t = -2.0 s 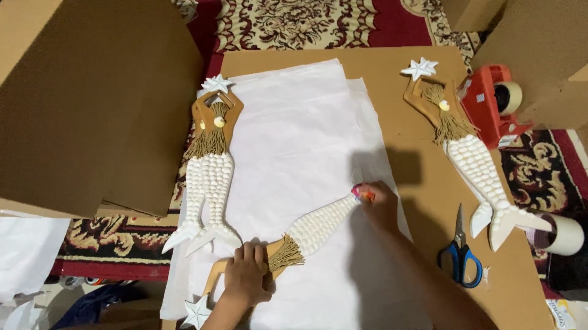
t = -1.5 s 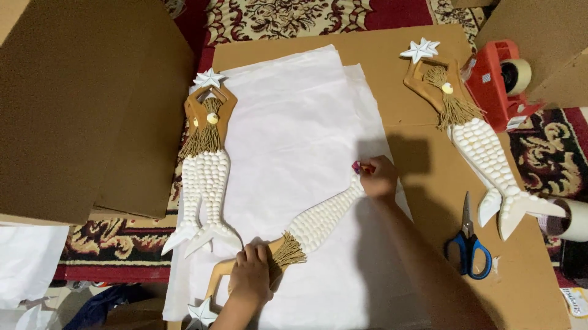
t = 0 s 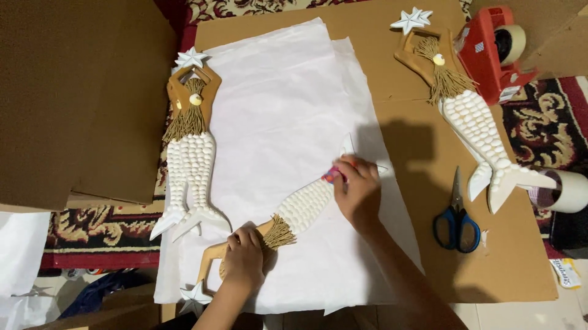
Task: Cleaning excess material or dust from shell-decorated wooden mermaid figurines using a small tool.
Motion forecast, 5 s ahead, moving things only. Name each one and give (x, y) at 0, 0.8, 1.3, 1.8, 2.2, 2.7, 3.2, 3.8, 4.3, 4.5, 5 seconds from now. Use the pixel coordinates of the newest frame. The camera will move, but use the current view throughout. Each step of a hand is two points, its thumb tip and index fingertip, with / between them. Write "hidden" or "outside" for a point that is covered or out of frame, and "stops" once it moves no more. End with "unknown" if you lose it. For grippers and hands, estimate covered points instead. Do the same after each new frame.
small pink and orange cloth: (334, 172) (330, 189) (327, 176) (325, 189) (321, 177) (315, 188) (327, 222) (315, 183) (314, 221) (306, 196) (294, 224)
left hand: (268, 263)/(247, 231) (265, 268)/(248, 230) (263, 272)/(248, 231) (264, 271)/(248, 231) (267, 267)/(248, 231) (262, 272)/(247, 231) (262, 273)/(248, 232) (261, 277)/(249, 233) (263, 279)/(249, 232) (263, 273)/(248, 232) (262, 272)/(249, 234)
right hand: (342, 172)/(334, 165) (334, 201)/(325, 192) (319, 189)/(325, 166) (330, 207)/(317, 203) (310, 195)/(312, 172) (325, 209)/(311, 204) (342, 221)/(325, 223) (317, 197)/(307, 192) (323, 208)/(315, 210) (319, 188)/(313, 186) (304, 226)/(297, 222)

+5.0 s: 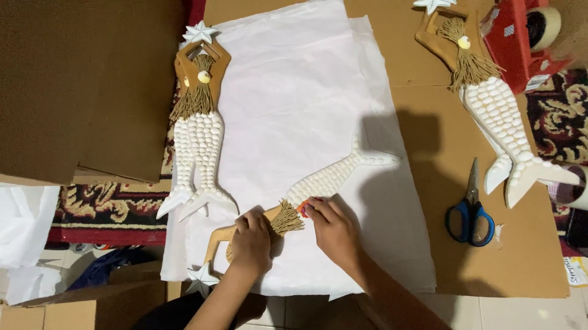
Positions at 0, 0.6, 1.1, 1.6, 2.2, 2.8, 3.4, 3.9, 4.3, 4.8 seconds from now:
small pink and orange cloth: (304, 209) (303, 200) (300, 193) (299, 197) (299, 201) (304, 204) (337, 183) (332, 204) (331, 187) (333, 177)
right hand: (315, 212)/(307, 207) (312, 217)/(302, 203) (299, 198)/(299, 198) (300, 200)/(303, 197) (301, 201)/(299, 198) (305, 212)/(307, 211) (335, 199)/(330, 190) (330, 196)/(330, 187) (337, 188)/(334, 183) (344, 189)/(340, 188)

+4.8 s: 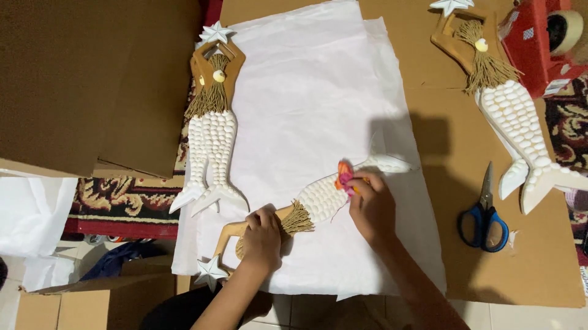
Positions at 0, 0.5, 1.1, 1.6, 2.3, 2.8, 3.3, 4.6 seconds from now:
wooden mermaid figurine with white shell tail: (306, 210) (306, 210) (305, 211) (308, 208) (302, 211) (279, 253) (301, 203) (212, 238)
small pink and orange cloth: (345, 177) (340, 186) (364, 180) (364, 191) (400, 122) (323, 188) (297, 201) (280, 187)
left hand: (275, 263)/(266, 216) (274, 261)/(266, 216) (275, 254)/(266, 216) (276, 258)/(269, 217) (273, 239)/(303, 216) (293, 170)/(292, 139) (321, 202)/(320, 190) (187, 233)/(181, 213)
right hand: (354, 189)/(351, 188) (346, 198)/(343, 196) (377, 185)/(363, 173) (373, 191)/(365, 190) (411, 129)/(411, 133) (324, 191)/(322, 194) (301, 195)/(304, 204) (288, 190)/(277, 184)

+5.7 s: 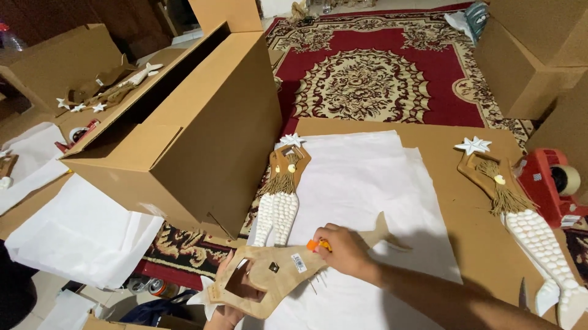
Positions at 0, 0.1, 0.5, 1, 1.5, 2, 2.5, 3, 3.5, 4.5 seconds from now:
small pink and orange cloth: (319, 245) (320, 243) (356, 237) (353, 236) (381, 232) (393, 231) (376, 221) (379, 209) (370, 223) (371, 232)
left hand: (227, 265)/(244, 259) (211, 292)/(230, 285) unknown
right hand: (322, 246)/(318, 243) (325, 244)/(319, 242) (358, 239)/(360, 237) (354, 240)/(354, 236) (382, 238)/(381, 234) (398, 233)/(395, 237) (376, 225)/(376, 225) (383, 213)/(379, 218) (376, 228)/(375, 230) (374, 235)/(376, 236)

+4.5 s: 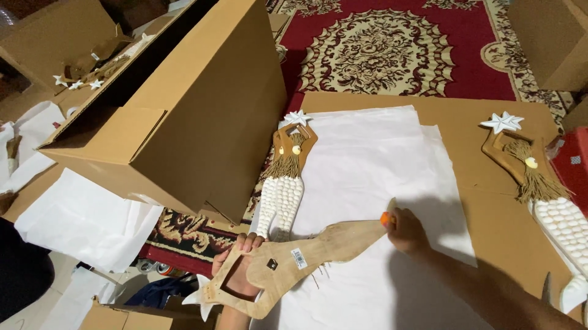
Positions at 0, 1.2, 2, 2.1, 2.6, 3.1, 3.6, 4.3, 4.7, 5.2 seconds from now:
wooden mermaid figurine with white shell tail: (310, 254) (313, 256) (324, 256) (333, 257) (341, 255) (339, 254) (343, 250) stops
small pink and orange cloth: (387, 219) (338, 241) (369, 228) (361, 230) (340, 256) (348, 250) (315, 302) (321, 255) (366, 238) (307, 262)
left hand: (228, 253)/(238, 252) (231, 257)/(240, 252) (261, 283)/(247, 260) (252, 258)/(274, 258) (278, 257)/(292, 256) (273, 258)/(284, 257) (272, 267)/(276, 254) (272, 254)/(282, 252) (271, 254)/(283, 253) (274, 258)/(290, 252)
right hand: (391, 222)/(392, 223) (341, 248)/(339, 247) (368, 233)/(367, 229) (361, 236)/(360, 232) (339, 260)/(340, 260) (352, 255)/(348, 249) (321, 309)/(316, 305) (323, 256)/(318, 249) (359, 240)/(361, 235) (317, 279)/(304, 253)

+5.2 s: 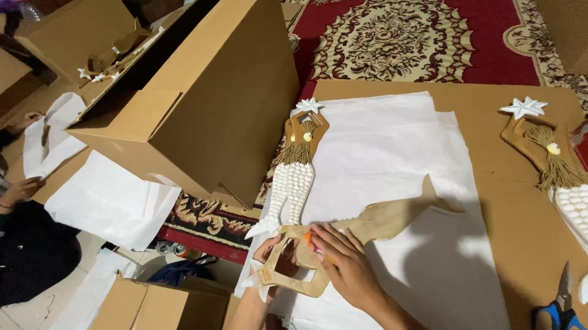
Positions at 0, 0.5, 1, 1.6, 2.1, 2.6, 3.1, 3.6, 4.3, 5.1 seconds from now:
small pink and orange cloth: (312, 240) (362, 216) (365, 220) (318, 242) (307, 269) (291, 230) (273, 263) (296, 281) (335, 262) (356, 232)
left hand: (281, 237)/(298, 233) (281, 238)/(296, 242) (280, 238)/(299, 227) (278, 238)/(298, 227) (279, 237)/(294, 231) (276, 229)/(292, 228) (277, 231)/(293, 230) (282, 237)/(298, 237) (287, 237)/(315, 243) (283, 267)/(293, 254)
right hand: (322, 256)/(310, 232) (368, 230)/(360, 212) (346, 242)/(337, 218) (326, 238)/(322, 226) (319, 276)/(307, 259) (304, 249)/(292, 226) (286, 288)/(261, 274) (300, 301)/(291, 282) (348, 271)/(340, 260) (365, 250)/(360, 224)

